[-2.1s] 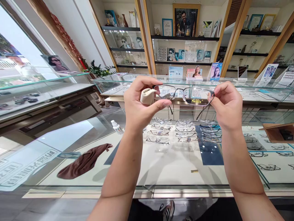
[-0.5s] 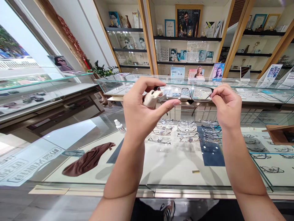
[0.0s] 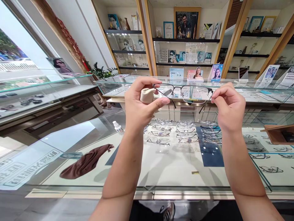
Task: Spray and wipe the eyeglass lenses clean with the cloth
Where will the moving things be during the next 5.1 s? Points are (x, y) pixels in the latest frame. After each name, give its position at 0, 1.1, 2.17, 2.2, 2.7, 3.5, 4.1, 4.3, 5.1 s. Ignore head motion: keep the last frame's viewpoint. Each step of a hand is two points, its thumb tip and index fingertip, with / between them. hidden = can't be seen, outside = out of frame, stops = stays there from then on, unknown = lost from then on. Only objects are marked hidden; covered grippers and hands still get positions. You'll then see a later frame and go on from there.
black half-rim eyeglasses with tag: (185, 92) (190, 90) (192, 95) (192, 95) (189, 92) (187, 93) (194, 91) (199, 98) (190, 97)
cream cleaning cloth: (147, 96) (155, 101) (157, 103) (157, 103) (155, 102) (155, 105) (163, 108) (170, 114) (143, 104)
left hand: (170, 100)/(160, 84) (178, 106)/(161, 82) (179, 109)/(167, 85) (180, 109)/(166, 84) (179, 100)/(160, 83) (180, 103)/(161, 76) (171, 89)/(170, 85) (179, 90)/(182, 92) (155, 100)/(151, 106)
right hand: (211, 94)/(211, 99) (215, 90)/(202, 87) (219, 88)/(202, 89) (219, 88)/(202, 88) (218, 89)/(202, 87) (213, 89)/(200, 94) (201, 100)/(195, 88) (192, 106)/(189, 90) (188, 106)/(192, 105)

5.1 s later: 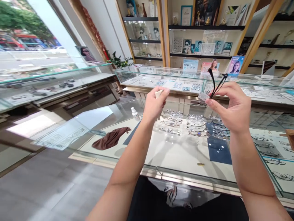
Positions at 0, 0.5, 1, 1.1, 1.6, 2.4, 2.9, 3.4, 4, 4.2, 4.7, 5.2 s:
black half-rim eyeglasses with tag: (215, 88) (152, 118) (146, 119) (145, 121) (144, 123) (144, 126) stops
thin metal-frame eyeglasses: hidden hidden hidden hidden hidden (152, 113) (191, 120) (193, 126) (190, 125) (190, 125) (194, 125) (192, 125)
cream cleaning cloth: (159, 94) (130, 130) (133, 131) (133, 131) (133, 130) (133, 129) (154, 127) (181, 130) (179, 130) (181, 131) (177, 135) (178, 138)
left hand: (170, 91)/(166, 97) (137, 127)/(136, 129) (139, 126)/(141, 129) (139, 126)/(141, 129) (139, 127)/(141, 129) (138, 127)/(138, 129) (157, 127)/(157, 128) (186, 131)/(186, 131) (187, 126)/(185, 129) (186, 128)/(187, 130) (181, 124)/(178, 121) (182, 129)/(179, 122)
right hand: (204, 99)/(208, 98) (160, 124)/(162, 126) (150, 123)/(150, 123) (149, 125)/(150, 125) (147, 122)/(151, 124) (152, 114)/(155, 119) (191, 120)/(194, 119) (194, 126)/(196, 123) (194, 124)/(194, 131) (192, 125)/(191, 129) (195, 124)/(196, 128) (195, 125)/(196, 128)

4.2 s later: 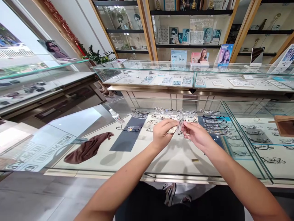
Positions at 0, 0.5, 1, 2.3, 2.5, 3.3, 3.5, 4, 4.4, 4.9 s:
thin metal-frame eyeglasses: (181, 122) (184, 122) (183, 122) (183, 124) (183, 121) (187, 119) (188, 120) (186, 122) (184, 122) (180, 124)
cream cleaning cloth: (171, 130) (168, 134) (168, 137) (170, 136) (170, 136) (164, 133) (161, 132) (163, 132) (168, 136) (168, 137)
left hand: (176, 125)/(179, 127) (171, 122)/(168, 119) (172, 127)/(169, 119) (182, 129)/(176, 121) (182, 129)/(177, 122) (175, 121)/(171, 122) (169, 119)/(163, 120) (167, 110)/(163, 117) (180, 122)/(179, 121) (179, 120)/(176, 120)
right hand: (182, 122)/(182, 126) (186, 120)/(187, 124) (186, 121)/(187, 125) (184, 122)/(187, 126) (184, 122)/(186, 127) (190, 120)/(193, 124) (193, 121)/(197, 125) (186, 123)/(190, 127) (185, 121)/(187, 124) (182, 123)/(184, 127)

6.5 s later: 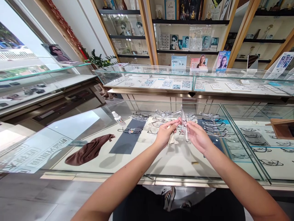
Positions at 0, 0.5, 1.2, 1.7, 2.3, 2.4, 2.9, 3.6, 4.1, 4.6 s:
thin metal-frame eyeglasses: (184, 123) (184, 124) (182, 123) (186, 112) (209, 105) (211, 106) (208, 105) (210, 105) (195, 112) (187, 121)
cream cleaning cloth: (172, 136) (170, 131) (170, 137) (169, 132) (154, 120) (134, 113) (113, 132) (150, 115) (171, 129) (168, 130)
small white spray bottle: (118, 118) (118, 118) (118, 118) (118, 118) (118, 118) (118, 118) (120, 115) (141, 106) (170, 116) (171, 120)
left hand: (180, 123)/(180, 121) (179, 123)/(177, 125) (178, 121)/(173, 125) (172, 117)/(167, 120) (157, 109)/(156, 112) (146, 105)/(146, 108) (124, 110)/(111, 112) (141, 99)/(140, 100) (173, 114)/(172, 114) (175, 112)/(176, 121)
right hand: (186, 123)/(185, 125) (185, 123)/(185, 126) (187, 121)/(187, 122) (191, 119)/(192, 120) (207, 111)/(209, 112) (207, 110)/(209, 111) (205, 110)/(207, 110) (204, 110)/(205, 111) (194, 115)/(195, 117) (183, 124)/(186, 127)

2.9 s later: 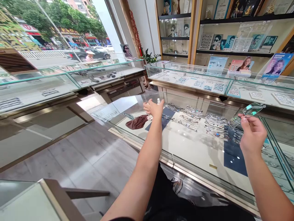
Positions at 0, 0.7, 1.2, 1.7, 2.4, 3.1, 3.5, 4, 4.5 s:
thin metal-frame eyeglasses: (246, 113) (250, 113) (229, 117) (217, 123) (219, 121) (229, 118) (230, 118) stops
cream cleaning cloth: (150, 115) (183, 109) (200, 126) (197, 126) (201, 126) (170, 106) (146, 107) (145, 110) (160, 97)
small white spray bottle: (159, 103) (181, 99) (205, 113) (206, 117) (207, 120) (173, 91) (149, 97) (154, 102) (158, 101)
left hand: (162, 100)/(153, 100) (180, 93)/(178, 94) (205, 113)/(203, 113) (209, 111)/(205, 121) (210, 117)/(205, 122) (173, 96)/(173, 93) (154, 99)/(151, 100) (155, 101)/(151, 101) (162, 99)/(159, 88)
right hand: (241, 117)/(243, 118) (241, 117)/(241, 118) (227, 119)/(227, 121) (214, 125)/(214, 128) (218, 123)/(217, 126) (230, 120)/(229, 122) (229, 120)/(230, 121) (231, 120)/(232, 121) (232, 120)/(233, 121)

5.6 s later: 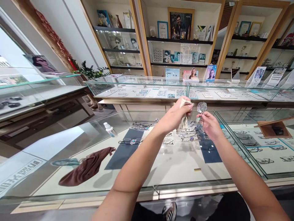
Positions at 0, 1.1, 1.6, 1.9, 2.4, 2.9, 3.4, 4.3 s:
thin metal-frame eyeglasses: (201, 112) (189, 98) (201, 89) (196, 91) (194, 92) (193, 91) (191, 90) (188, 93)
cream cleaning cloth: (184, 114) (176, 114) (189, 112) (189, 115) (191, 117) (189, 111) (186, 110) (186, 109)
left hand: (195, 107)/(187, 105) (178, 103)/(178, 98) (193, 103)/(190, 103) (194, 108)/(192, 110) (200, 109)/(196, 109) (189, 99)/(188, 107) (193, 101)/(186, 104) (191, 98)/(187, 103)
right hand: (202, 114)/(203, 115) (181, 103)/(184, 107) (197, 96)/(198, 98) (195, 99)/(194, 101) (193, 98)/(193, 100) (197, 93)/(201, 101) (201, 90)/(200, 102) (181, 103)/(176, 99)

